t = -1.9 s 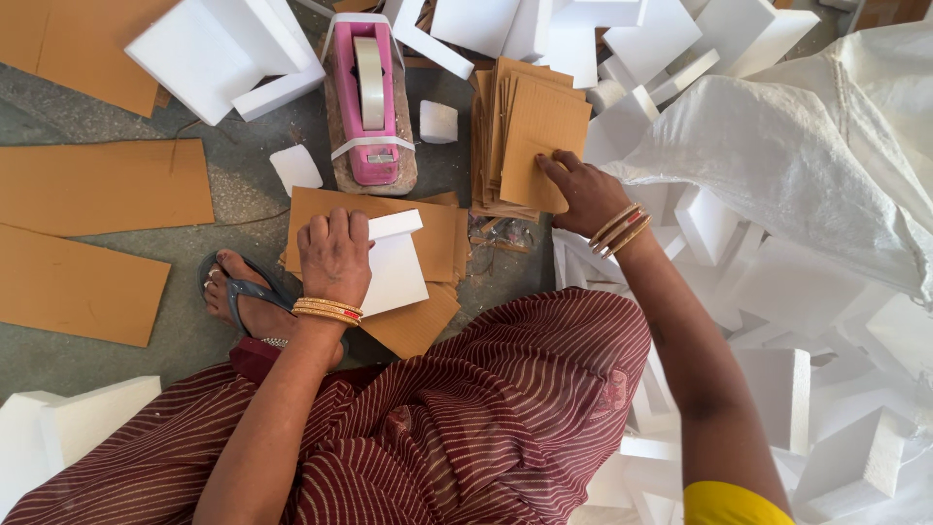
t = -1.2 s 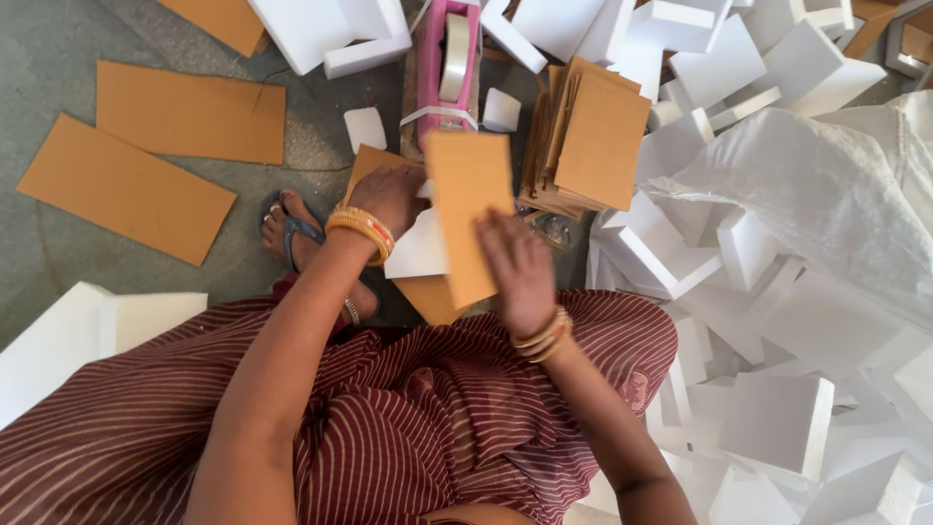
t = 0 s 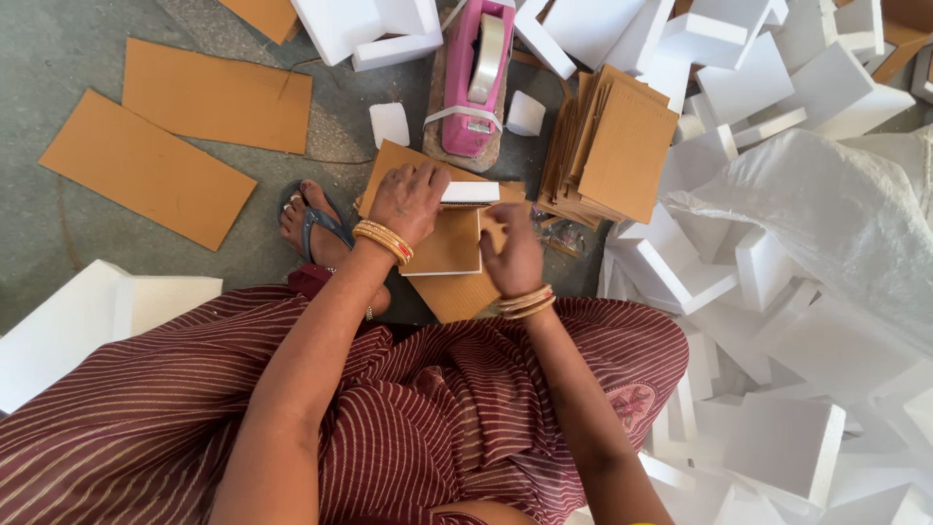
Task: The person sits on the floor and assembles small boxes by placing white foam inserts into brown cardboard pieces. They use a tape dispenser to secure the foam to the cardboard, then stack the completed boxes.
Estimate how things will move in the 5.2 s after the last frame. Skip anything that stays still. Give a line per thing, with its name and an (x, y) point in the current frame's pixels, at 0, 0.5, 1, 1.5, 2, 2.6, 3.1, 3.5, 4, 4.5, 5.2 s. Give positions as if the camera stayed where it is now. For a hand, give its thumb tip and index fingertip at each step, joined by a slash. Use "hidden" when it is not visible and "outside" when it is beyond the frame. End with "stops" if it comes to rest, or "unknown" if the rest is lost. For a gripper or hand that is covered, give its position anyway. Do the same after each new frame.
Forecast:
white foam corner piece: (464, 194) (448, 191) (448, 190) (464, 196) (471, 191) (473, 195) (470, 199) (468, 212) (456, 218) (452, 183) (476, 194)
brown cardboard liner: (446, 242) (446, 240) (447, 239) (452, 241) (444, 245) (450, 245) (451, 245) (453, 250) (447, 255) (436, 225) (462, 236)
left hand: (433, 205)/(440, 175) (447, 219)/(390, 157) (436, 208)/(404, 167) (439, 206)/(436, 184) (442, 204)/(446, 178) (438, 205)/(448, 179) (426, 209)/(445, 185) (431, 219)/(446, 195) (421, 219)/(427, 196) (448, 249)/(438, 246) (444, 195)/(446, 179)
right hand: (478, 237)/(486, 204) (467, 208)/(479, 182) (462, 207)/(479, 180) (501, 132)/(495, 128) (476, 230)/(473, 230) (463, 218)/(496, 207) (478, 152)/(499, 117) (465, 183)/(490, 137) (464, 181)/(464, 165) (473, 226)/(483, 179) (499, 147)/(496, 130)

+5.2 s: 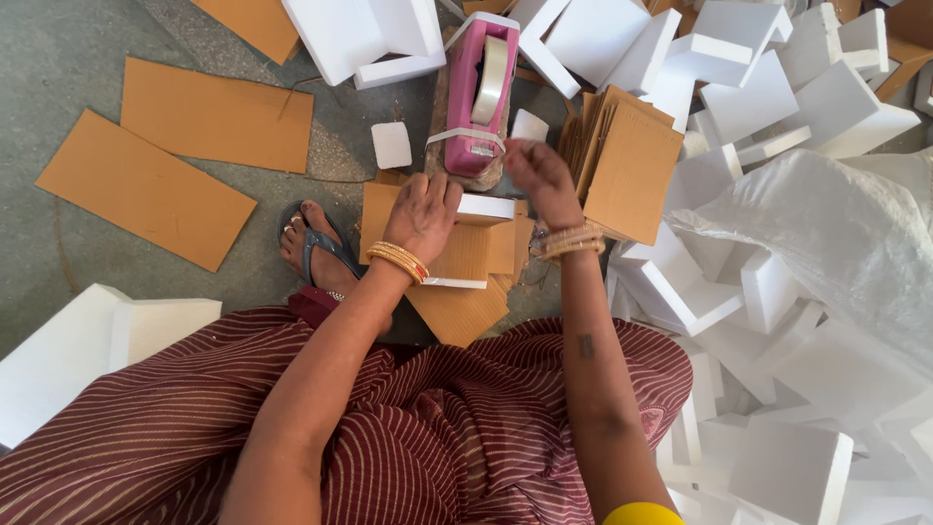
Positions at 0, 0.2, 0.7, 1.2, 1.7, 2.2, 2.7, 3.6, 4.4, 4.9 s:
white foam corner piece: (478, 210) (479, 207) (484, 201) (484, 206) (481, 223) (478, 241) (444, 187) (471, 220) (480, 199) (481, 204)
brown cardboard liner: (464, 252) (464, 249) (452, 250) (464, 250) (466, 259) (462, 270) (456, 229) (463, 242) (478, 223) (475, 223)
left hand: (446, 210)/(448, 195) (446, 210)/(448, 194) (452, 209)/(454, 185) (450, 206)/(455, 192) (444, 225)/(452, 206) (442, 237)/(450, 217) (427, 206)/(406, 184) (445, 231)/(443, 182) (450, 211)/(434, 171) (450, 215)/(442, 176)
right hand: (502, 164)/(499, 146) (487, 130)/(485, 138) (471, 233)/(470, 236) (482, 223)/(506, 195) (484, 173)/(503, 134) (466, 209)/(497, 150) (501, 192)/(501, 180) (480, 243)/(487, 205) (461, 240)/(460, 240) (463, 226)/(476, 231)

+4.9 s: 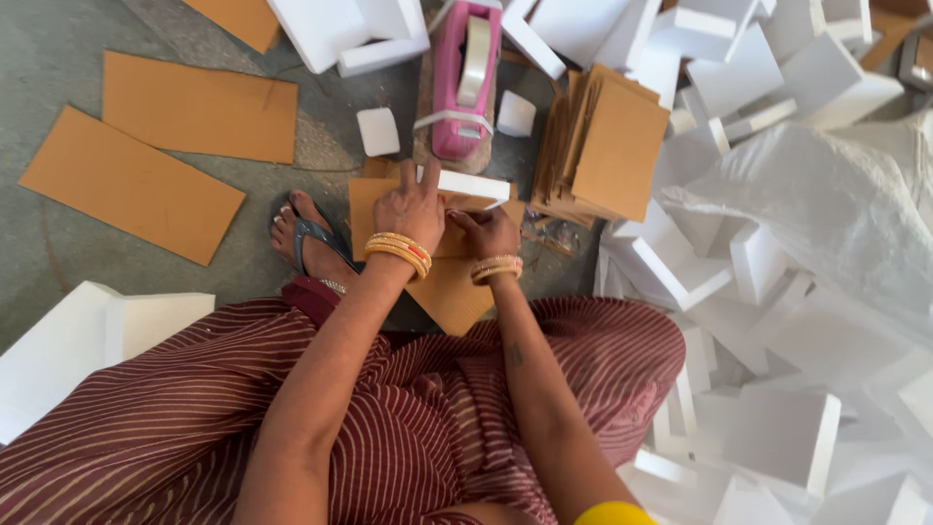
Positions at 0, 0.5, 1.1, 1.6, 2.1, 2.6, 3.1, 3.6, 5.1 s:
white foam corner piece: (469, 187) (463, 198) (456, 202) (458, 246) (444, 177) (464, 275) hidden hidden hidden
brown cardboard liner: (464, 206) (462, 213) hidden hidden (438, 241) (466, 330) hidden hidden hidden
white foam corner piece: (666, 262) (666, 262) (666, 262) (666, 262) (666, 262) (666, 262) (666, 262) (651, 245) (471, 229)
brown cardboard wrap piece: (449, 238) (449, 238) (449, 238) (449, 238) (449, 238) (449, 238) (449, 238) (501, 258) (414, 229)
left hand: (439, 199)/(429, 160) (433, 213)/(425, 173) (437, 217)/(429, 179) (430, 244)/(423, 211) (409, 216)/(396, 191) (379, 243)/(387, 218) (381, 237)/(381, 211) (381, 236)/(367, 188) (437, 231)/(428, 214)
right hand: (452, 210)/(466, 216) (486, 165)/(496, 131) (456, 171)/(479, 116) (450, 202)/(472, 154) (485, 213)/(483, 184) (493, 301)/(498, 262) outside (648, 288)/(669, 272) (450, 264)/(470, 238)

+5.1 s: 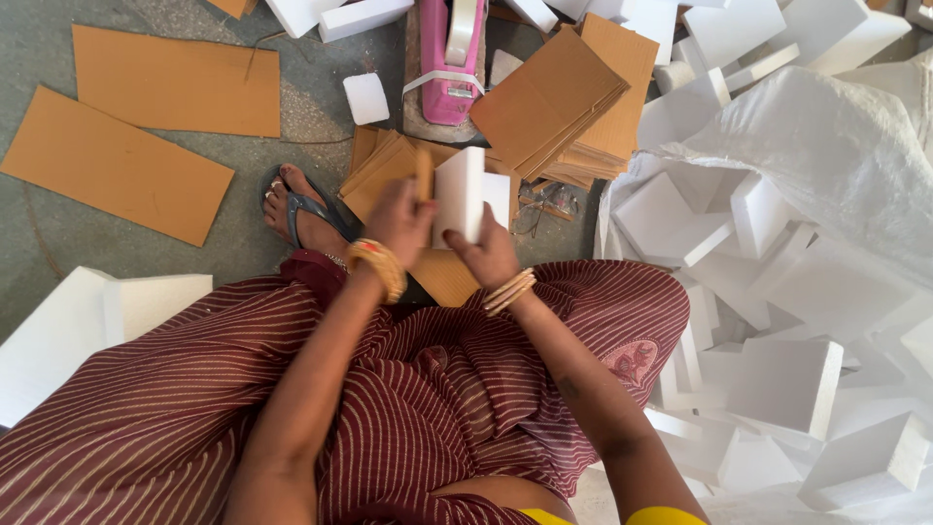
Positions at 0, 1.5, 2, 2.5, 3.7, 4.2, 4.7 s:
white foam corner piece: (468, 197) (433, 191) (432, 189) (434, 199) stops
brown cardboard wrap piece: (408, 175) (465, 222) (436, 224) (463, 110) hidden hidden hidden
brown cardboard liner: (542, 96) (542, 96) (542, 96) (542, 96) (595, 87) (598, 93) (598, 80)
bunch of brown cardboard pieces: (551, 106) (551, 106) (551, 106) (551, 106) (609, 94) stops
left hand: (434, 201)/(423, 185) (385, 212)/(361, 183) (385, 205)/(367, 184) (407, 175)/(418, 148) (398, 183)/(414, 151) stops
right hand: (449, 234)/(467, 208) (473, 235)/(491, 206) (460, 234)/(479, 216) (469, 205)/(491, 182) (562, 148)/(598, 57) (576, 174)/(581, 80) (590, 144)/(582, 88)

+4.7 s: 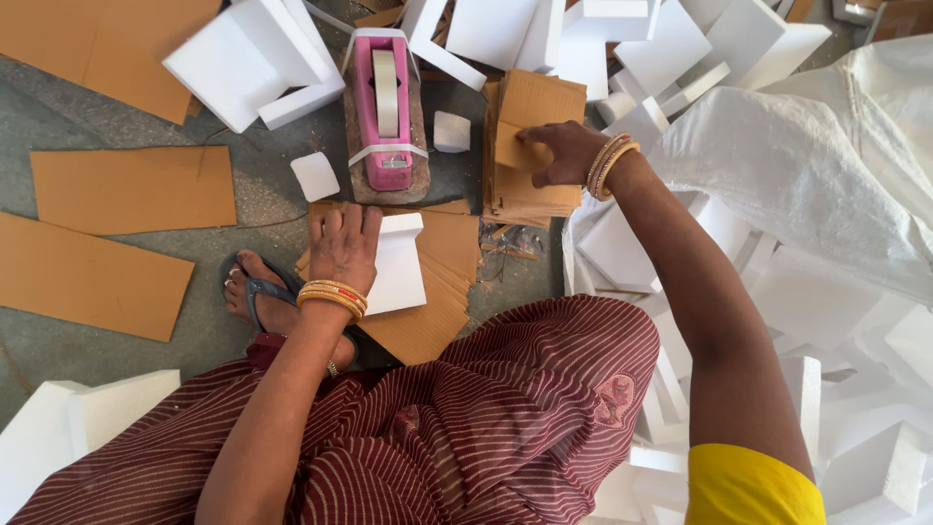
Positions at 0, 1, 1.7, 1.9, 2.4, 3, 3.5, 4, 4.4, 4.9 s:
white foam corner piece: (395, 262) (379, 224) (400, 214) (404, 213) (405, 218) (406, 227) (406, 226) (417, 224) stops
brown cardboard liner: (536, 124) (399, 272) (392, 269) (396, 269) (390, 276) (395, 277) (397, 273) (395, 280) (401, 277) (403, 277)
left hand: (358, 244)/(372, 217) (396, 207)/(391, 197) (371, 235)/(372, 201) (376, 239)/(374, 203) (374, 243)/(375, 212) (372, 238)/(370, 216) (378, 239)/(374, 219) (389, 236)/(386, 214) stops
right hand: (542, 183)/(526, 131) (421, 303)/(388, 269) (413, 259)/(429, 229) (412, 244)/(441, 193) (390, 239)/(400, 205) (398, 246)/(405, 225) (418, 134)/(416, 142) (417, 272)/(417, 270) (411, 242)/(446, 236) (443, 188)/(447, 154)

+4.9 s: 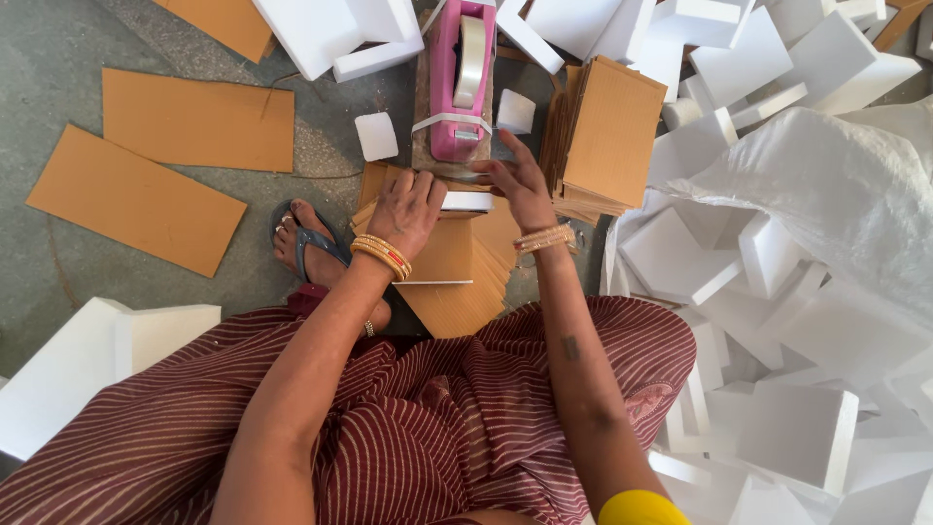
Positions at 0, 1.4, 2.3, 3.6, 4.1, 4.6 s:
white foam corner piece: (464, 203) (405, 171) (446, 202) (467, 199) stops
brown cardboard liner: (446, 251) (428, 228) (444, 251) (447, 247) stops
left hand: (434, 212)/(436, 189) (396, 205)/(361, 190) (429, 207)/(429, 170) (430, 214)/(437, 186) (428, 211)/(432, 183) (430, 206)/(444, 179)
right hand: (495, 169)/(504, 135) (465, 212)/(461, 218) (448, 221)/(440, 179) (455, 223)/(485, 220) (491, 172)/(501, 135) (459, 163)/(487, 113)

